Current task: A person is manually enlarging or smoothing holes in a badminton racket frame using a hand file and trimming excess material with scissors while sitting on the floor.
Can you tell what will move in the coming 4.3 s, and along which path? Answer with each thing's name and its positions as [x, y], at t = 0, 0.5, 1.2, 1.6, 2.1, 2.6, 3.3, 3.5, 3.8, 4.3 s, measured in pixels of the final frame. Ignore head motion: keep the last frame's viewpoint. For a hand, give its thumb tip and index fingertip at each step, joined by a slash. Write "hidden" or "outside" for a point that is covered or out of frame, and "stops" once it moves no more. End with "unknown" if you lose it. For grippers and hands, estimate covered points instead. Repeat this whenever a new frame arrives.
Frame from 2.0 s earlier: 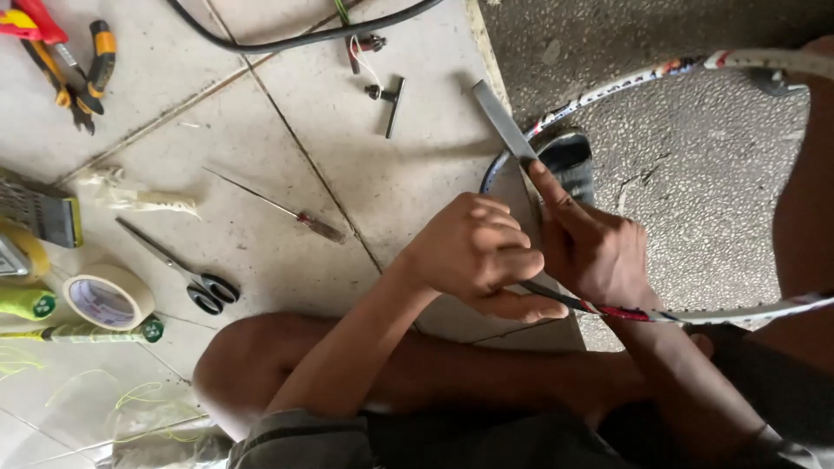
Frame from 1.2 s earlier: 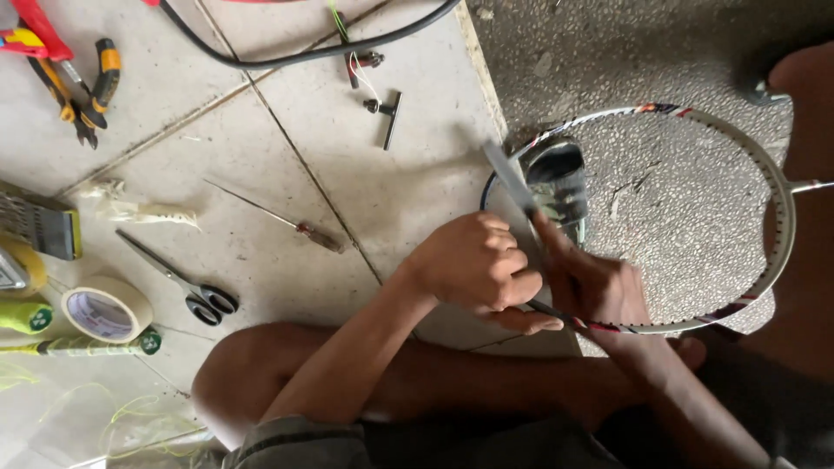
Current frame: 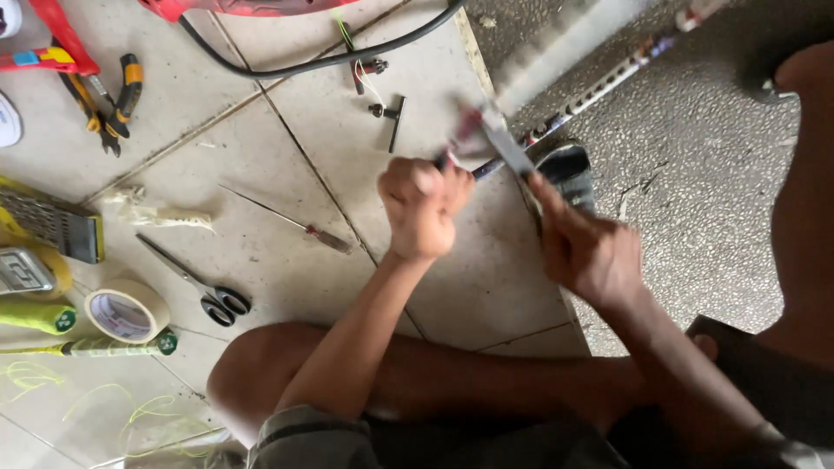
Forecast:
unstrung white badminton racket: [586, 59] [490, 56] [533, 63] [530, 72] [576, 79] [619, 68] [701, 126] [702, 154] [696, 181] [664, 219]
flat metal file with blue handle: [512, 154] [515, 175] [508, 181] [508, 166] [511, 147] [516, 185] [520, 191] [513, 152] [509, 139] [521, 188]
left hand: [441, 166]/[431, 208] [360, 113]/[399, 177] [384, 125]/[405, 184] [390, 130]/[410, 190] [468, 168]/[437, 223] [467, 178]/[438, 219] [503, 227]/[459, 249] [527, 256]/[475, 255] [544, 294]/[484, 269] [559, 323]/[505, 286]
right hand: [551, 218]/[529, 179] [554, 241]/[531, 201] [554, 248]/[528, 211] [547, 231]/[524, 191] [550, 219]/[527, 178] [552, 250]/[530, 212] [555, 261]/[535, 232] [553, 247]/[529, 200] [551, 213]/[529, 169] [560, 262]/[539, 216]

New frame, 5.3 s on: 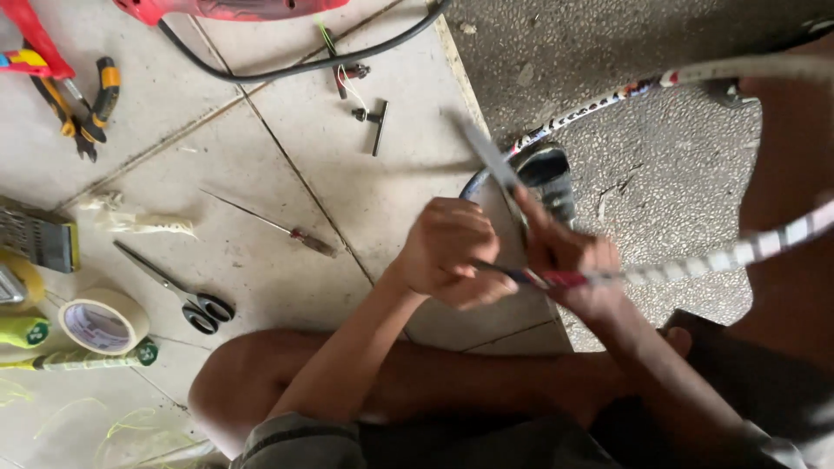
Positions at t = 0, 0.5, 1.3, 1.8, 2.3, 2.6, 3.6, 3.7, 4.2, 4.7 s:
unstrung white badminton racket: [678, 176] [484, 61] [465, 68] [472, 65] [475, 71] [483, 75] [640, 111] [646, 114] [659, 171] [656, 220]
flat metal file with blue handle: [499, 167] [499, 176] [496, 150] [500, 164] [498, 169] [494, 148] [499, 162] [502, 190] [498, 162] [498, 176]
left hand: [520, 279]/[466, 272] [353, 139]/[388, 193] [339, 117]/[381, 174] [340, 115]/[381, 174] [351, 118]/[387, 177] [357, 125]/[392, 188] [463, 208]/[438, 242] [461, 212]/[438, 244] [500, 251]/[453, 260] [534, 317]/[477, 283]
right hand: [540, 238]/[520, 195] [542, 237]/[520, 200] [543, 207]/[519, 174] [548, 214]/[521, 185] [536, 230]/[522, 196] [530, 222]/[511, 181] [532, 232]/[517, 194] [539, 261]/[520, 221] [542, 225]/[511, 200] [532, 245]/[516, 202]

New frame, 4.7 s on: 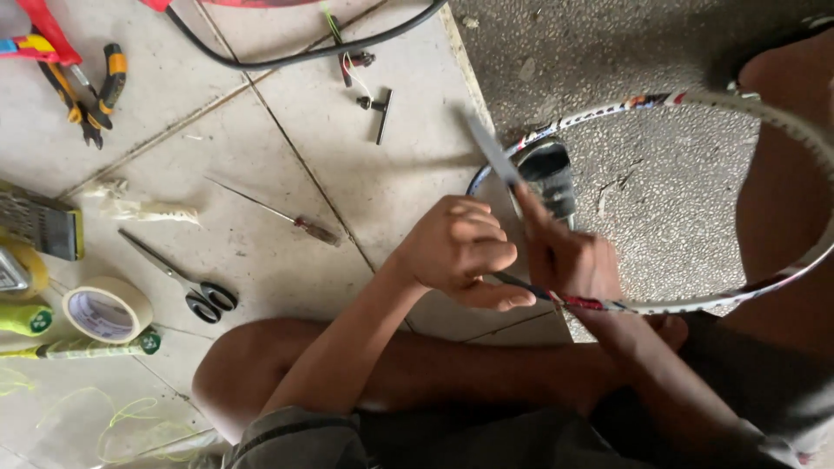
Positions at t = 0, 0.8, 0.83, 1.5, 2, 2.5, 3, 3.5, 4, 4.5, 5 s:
unstrung white badminton racket: [658, 202] [623, 218] [624, 218] [672, 191] [524, 45] [535, 51] [623, 74] [635, 79] [657, 107] [652, 125] [658, 162]
flat metal file with blue handle: [500, 163] [508, 187] [505, 181] [504, 187] [503, 144] [506, 175] [500, 165] [499, 146] [505, 175] [499, 152] [505, 171]
left hand: [537, 299]/[480, 268] [543, 311]/[488, 277] [544, 311]/[488, 277] [530, 295]/[476, 268] [387, 143]/[407, 197] [389, 148]/[417, 200] [461, 183]/[439, 225] [462, 184]/[440, 225] [486, 207]/[449, 233] [500, 223]/[458, 239] [526, 268]/[475, 255]
right hand: [534, 233]/[519, 189] [542, 256]/[520, 214] [540, 245]/[518, 203] [536, 259]/[522, 212] [545, 209]/[520, 168] [544, 243]/[521, 203] [534, 241]/[508, 197] [534, 223]/[510, 185] [538, 246]/[522, 231] [527, 247]/[535, 266] [529, 246]/[514, 192]

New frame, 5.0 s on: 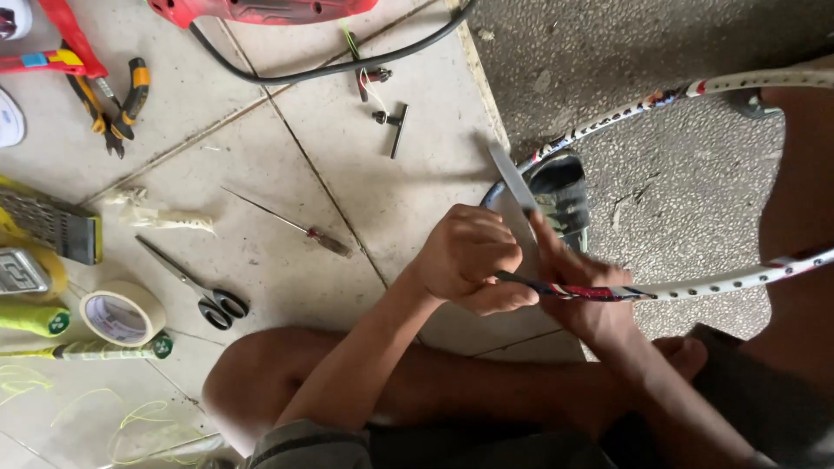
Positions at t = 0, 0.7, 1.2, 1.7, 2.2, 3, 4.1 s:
unstrung white badminton racket: [678, 189] [676, 219] [672, 221] [627, 230] [762, 227] outside outside
flat metal file with blue handle: [519, 189] [514, 179] [514, 195] [514, 161] [702, 305] outside outside
left hand: [539, 291]/[486, 275] [558, 326]/[507, 289] [556, 328]/[510, 292] [559, 324]/[504, 294] [502, 278]/[437, 288] outside outside
right hand: [541, 264]/[527, 210] [549, 250]/[531, 210] [553, 269]/[532, 225] [556, 234]/[533, 187] [654, 331]/[669, 350] outside outside

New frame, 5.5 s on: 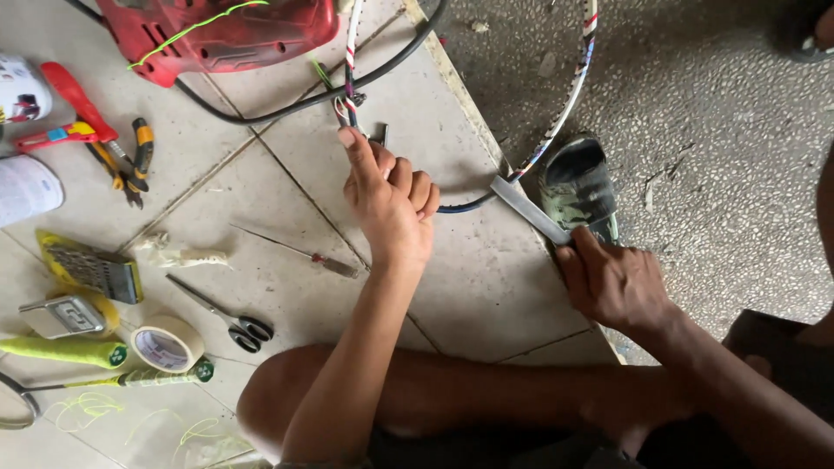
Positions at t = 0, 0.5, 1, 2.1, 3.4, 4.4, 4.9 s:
unstrung white badminton racket: [469, 72] [474, 74] [473, 75] [473, 98] [477, 95] [560, 92] [598, 97]
flat metal file with blue handle: [540, 219] [507, 191] [552, 237] [522, 224] [513, 197] [506, 175] [525, 214]
left hand: [341, 127]/[382, 176] [342, 125]/[383, 176] [340, 135]/[384, 180] [349, 158]/[391, 201] [358, 161]/[395, 208] [427, 214]/[446, 249] [448, 234]/[453, 253]
right hand: [564, 254]/[574, 256] [543, 221]/[550, 228] [583, 269]/[597, 288] [574, 275]/[550, 242] [562, 253]/[532, 217] [559, 238]/[529, 196] [570, 274]/[544, 233]

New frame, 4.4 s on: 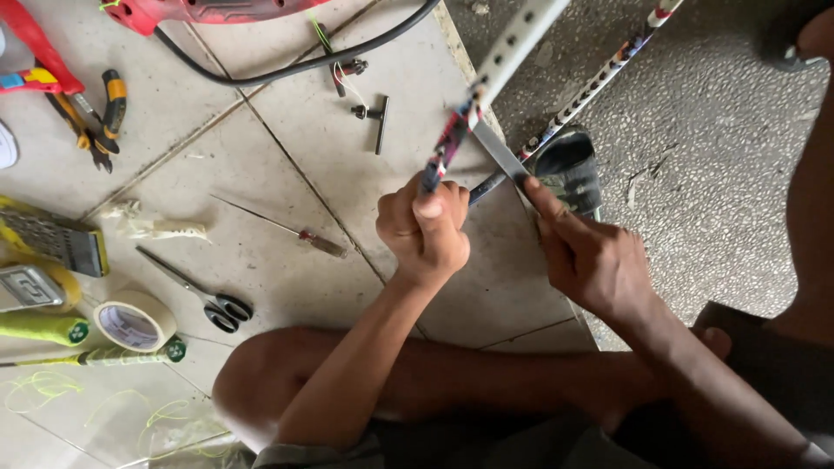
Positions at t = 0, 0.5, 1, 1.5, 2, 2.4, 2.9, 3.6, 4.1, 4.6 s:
unstrung white badminton racket: [573, 72] [611, 79] [681, 94] [680, 99] [687, 163] [664, 228] [652, 229] [682, 217] [638, 73] [586, 342]
flat metal file with blue handle: [506, 159] [522, 199] [515, 165] [516, 204] [500, 166] [512, 189] [515, 198] [513, 185] [765, 113] outside
left hand: [429, 192]/[444, 230] [450, 213]/[450, 235] [470, 241]/[457, 240] [474, 244]/[464, 242] [515, 283]/[473, 274] [556, 341]/[504, 298] [553, 345]/[505, 301] [556, 341]/[496, 301] [408, 182]/[425, 243] [324, 310]/[330, 354]
right hand: [554, 225]/[528, 182] [563, 262]/[540, 219] [553, 234]/[542, 204] [565, 269]/[537, 227] [549, 234]/[522, 198] [559, 258]/[530, 208] [561, 265]/[533, 215] [552, 248]/[528, 203] [649, 177]/[651, 192] [794, 398]/outside

